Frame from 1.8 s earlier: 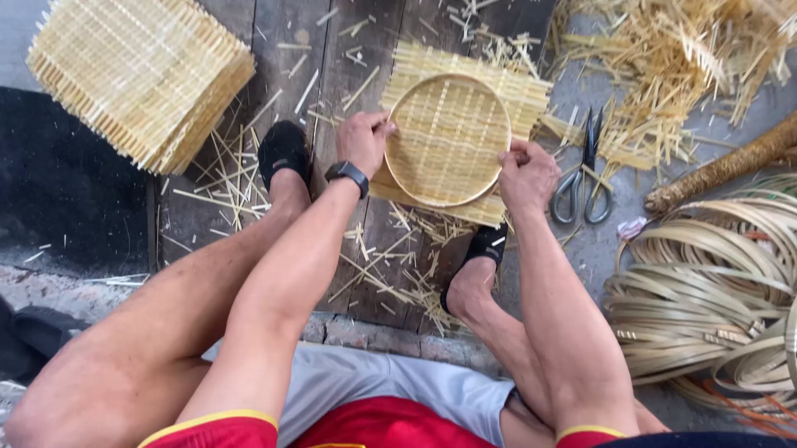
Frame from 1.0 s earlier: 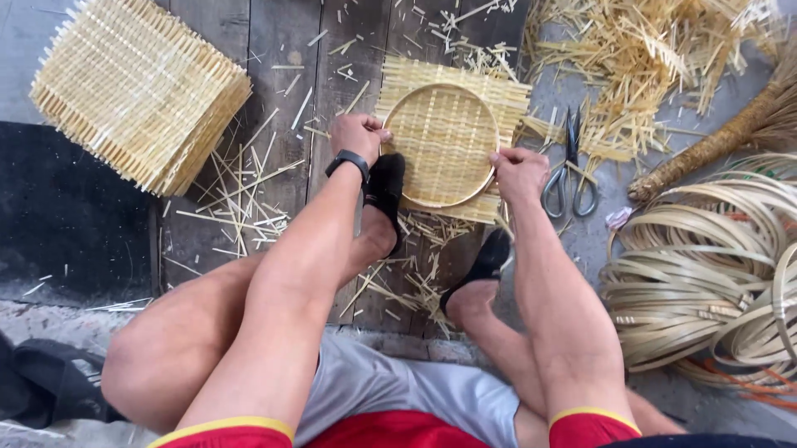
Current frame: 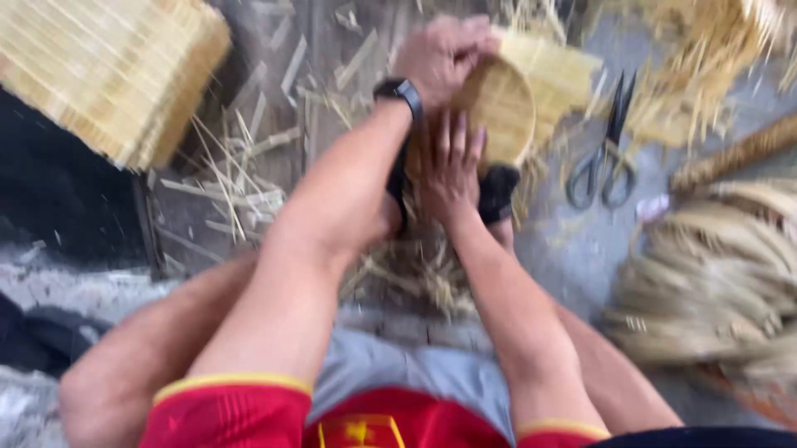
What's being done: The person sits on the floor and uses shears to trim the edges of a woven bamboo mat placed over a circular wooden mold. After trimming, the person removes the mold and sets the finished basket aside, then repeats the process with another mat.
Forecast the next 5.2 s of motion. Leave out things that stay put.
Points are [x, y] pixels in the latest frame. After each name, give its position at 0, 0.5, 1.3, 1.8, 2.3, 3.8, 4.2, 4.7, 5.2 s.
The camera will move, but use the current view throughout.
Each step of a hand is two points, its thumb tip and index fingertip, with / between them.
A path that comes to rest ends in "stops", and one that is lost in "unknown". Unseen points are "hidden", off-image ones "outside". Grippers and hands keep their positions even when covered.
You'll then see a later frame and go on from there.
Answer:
woven bamboo mat: [488, 109] [481, 142] [485, 121] [461, 140] [455, 150] [457, 178] [463, 174] [454, 175] [455, 168]
thin bamboo hoop: [476, 118] [473, 144] [470, 128] [462, 140] [452, 151] [453, 178] [456, 173] stops
metal shears: [608, 149] [608, 149] [608, 149] [608, 149] [608, 149] [549, 222] [519, 171] [517, 169] [521, 175]
left hand: [484, 53]/[491, 38] [488, 79]/[492, 71] [481, 55]/[480, 51] [476, 62]/[482, 65] [484, 64]/[472, 63] [469, 205]/[472, 137] [467, 205]/[478, 136] [454, 206]/[484, 133] [462, 197]/[456, 127]
right hand: [421, 188]/[428, 144] [449, 211]/[438, 212] [410, 187]/[430, 128] [502, 102]/[515, 71] [531, 101]/[522, 87] [531, 241]/[557, 231] [531, 192]/[545, 186] [531, 183]/[546, 180] [536, 188]/[550, 187]

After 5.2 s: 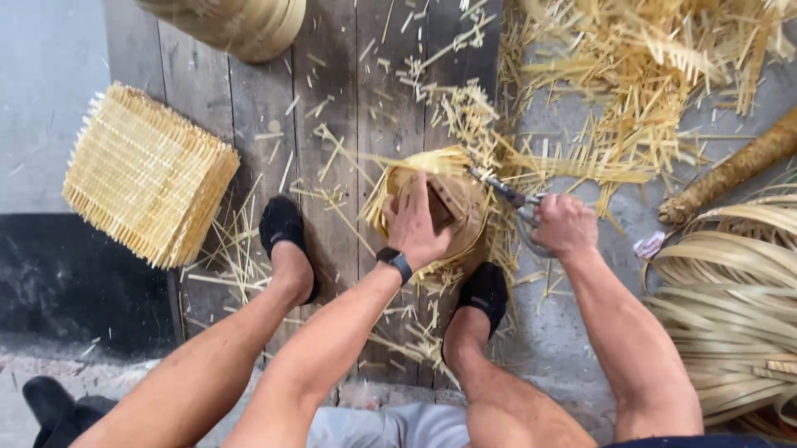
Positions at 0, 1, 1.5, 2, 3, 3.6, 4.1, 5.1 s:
metal shears: [516, 200] [509, 192] [510, 196] [506, 191] [507, 192] [516, 198] [515, 194] [537, 179]
left hand: [447, 231]/[424, 169] [459, 242]/[460, 189] [456, 247]/[464, 197] [458, 238]/[439, 175] [443, 238]/[447, 174] [434, 237]/[436, 171] [454, 247]/[449, 185] [434, 260]/[461, 223]
right hand: [535, 210]/[549, 207] [518, 211]/[545, 193] [519, 218]/[545, 198] [514, 210]/[545, 195] [519, 215]/[539, 193] [535, 205]/[549, 208] [536, 205]/[551, 203] [547, 203]/[559, 199]

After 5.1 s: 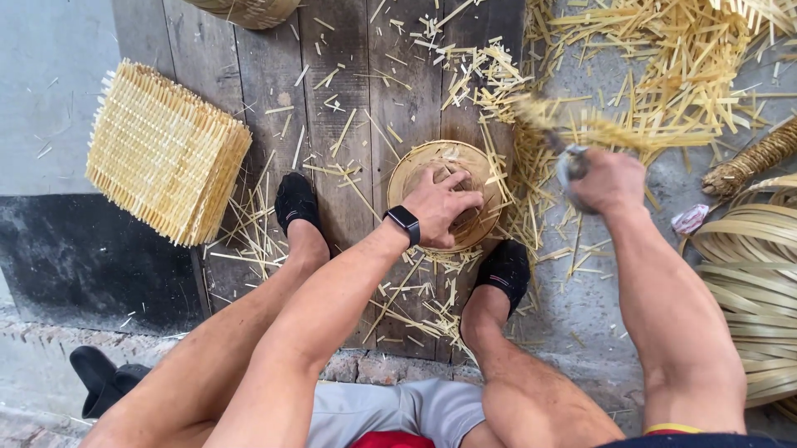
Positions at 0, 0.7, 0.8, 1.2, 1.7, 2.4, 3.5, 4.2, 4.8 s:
woven bamboo mat: hidden hidden hidden hidden hidden hidden hidden [440, 175] outside
thin bamboo hoop: [445, 197] [462, 210] [460, 212] [457, 205] [460, 200] [456, 200] [477, 189] [440, 175] outside
round wooden mold: [445, 197] [461, 212] [459, 213] [456, 207] [460, 202] [456, 201] [480, 202] [602, 216] [603, 212]
metal shears: [560, 152] [611, 167] stops
left hand: [449, 239]/[478, 201] [462, 151]/[452, 155] [466, 149]/[453, 151] [451, 144]/[444, 143] [415, 181]/[408, 178] [429, 242]/[431, 231] [456, 176]/[459, 165] [390, 227]/[392, 193] outside
right hand: [573, 178]/[586, 174] [508, 196]/[513, 195] [510, 195]/[513, 197] [508, 196]/[517, 195] [512, 212]/[515, 210] [499, 225]/[504, 225] [481, 217]/[504, 206] [613, 226]/[622, 209] [617, 225]/[630, 209]

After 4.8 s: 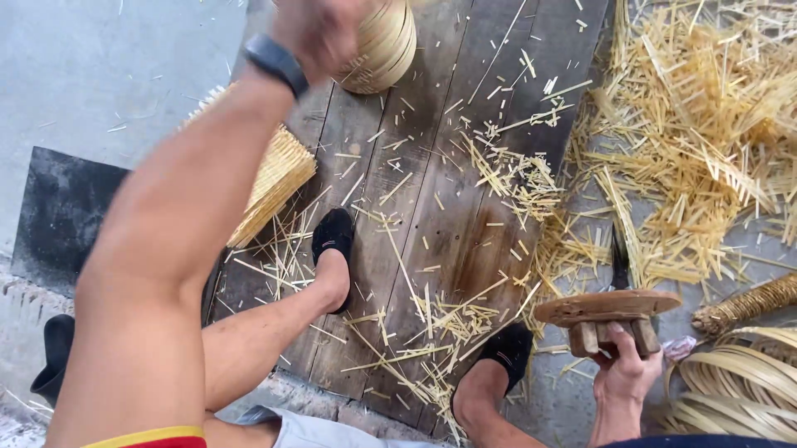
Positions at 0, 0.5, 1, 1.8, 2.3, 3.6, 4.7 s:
round wooden mold: [608, 314] [601, 310] [569, 283] [492, 246] [502, 244] [487, 236] hidden
woven bamboo mat: hidden hidden hidden [243, 157] [244, 153] [281, 155] [485, 244]
right hand: [618, 328]/[629, 318] [611, 321]/[629, 317] [586, 303]/[584, 277] [534, 279]/[525, 273] [548, 284]/[530, 289] [568, 286]/[548, 283] [530, 271]/[538, 268]

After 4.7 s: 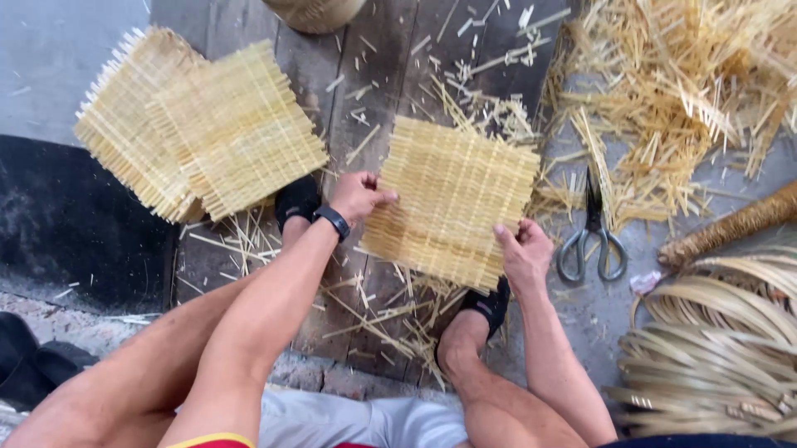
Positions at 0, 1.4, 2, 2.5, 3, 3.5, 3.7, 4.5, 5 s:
woven bamboo mat: [451, 203] [478, 198] [478, 198] [478, 198] [478, 198] [478, 198] [478, 198] [478, 198] [470, 180]
thin bamboo hoop: hidden [712, 225] [517, 389] [541, 171] [510, 194] [472, 194] [470, 186] [467, 184] [466, 194]
left hand: [394, 196]/[387, 190] [627, 297]/[656, 282] [503, 199]/[475, 277] [401, 138]/[425, 158] [429, 123]/[425, 154] [419, 178]/[414, 175] [414, 175]/[410, 170] [413, 175]/[406, 170] [450, 153]/[452, 127]
right hand: [498, 228]/[505, 224] [654, 367]/[721, 361] [505, 285]/[513, 291] [727, 208]/[645, 217] [635, 199]/[601, 224] [532, 208]/[541, 203] [526, 200]/[535, 193] [527, 203]/[536, 200] [459, 226]/[481, 187]

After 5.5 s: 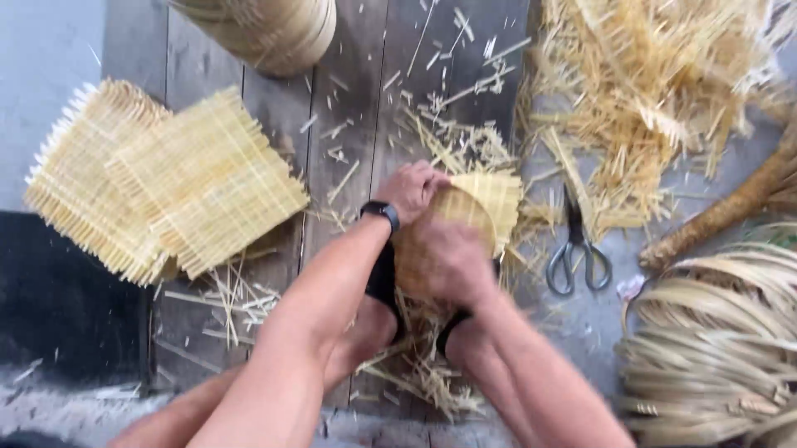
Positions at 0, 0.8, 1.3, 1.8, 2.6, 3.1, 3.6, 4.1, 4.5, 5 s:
round wooden mold: hidden [445, 226] [434, 241] [437, 239] [424, 245] [435, 241] [442, 243] [440, 245] stops
metal shears: [575, 241] [575, 241] [555, 238] [548, 275] [509, 265] [500, 255] [488, 237] stops
woven bamboo mat: [456, 227] [452, 220] [440, 237] [442, 237] [427, 246] [434, 247] [436, 246] [433, 245] [431, 244] [432, 237]
thin bamboo hoop: [443, 239] [446, 223] [434, 241] [434, 241] [423, 246] [434, 242] stops
left hand: [441, 169]/[448, 169] [454, 211]/[451, 181] [416, 292]/[431, 256] [446, 277]/[447, 210] [464, 248]/[415, 205] [471, 253]/[441, 202] [468, 267]/[458, 210] [451, 281]/[472, 232] [436, 288]/[470, 247] [459, 260]/[433, 203]
right hand: [438, 224]/[434, 193] [635, 247]/[636, 258] [550, 280]/[576, 264] [521, 300]/[530, 302] [507, 283]/[535, 273] [515, 271]/[533, 265] [507, 259]/[529, 251] [512, 255]/[528, 249] [509, 248]/[527, 247] [514, 253]/[526, 241]

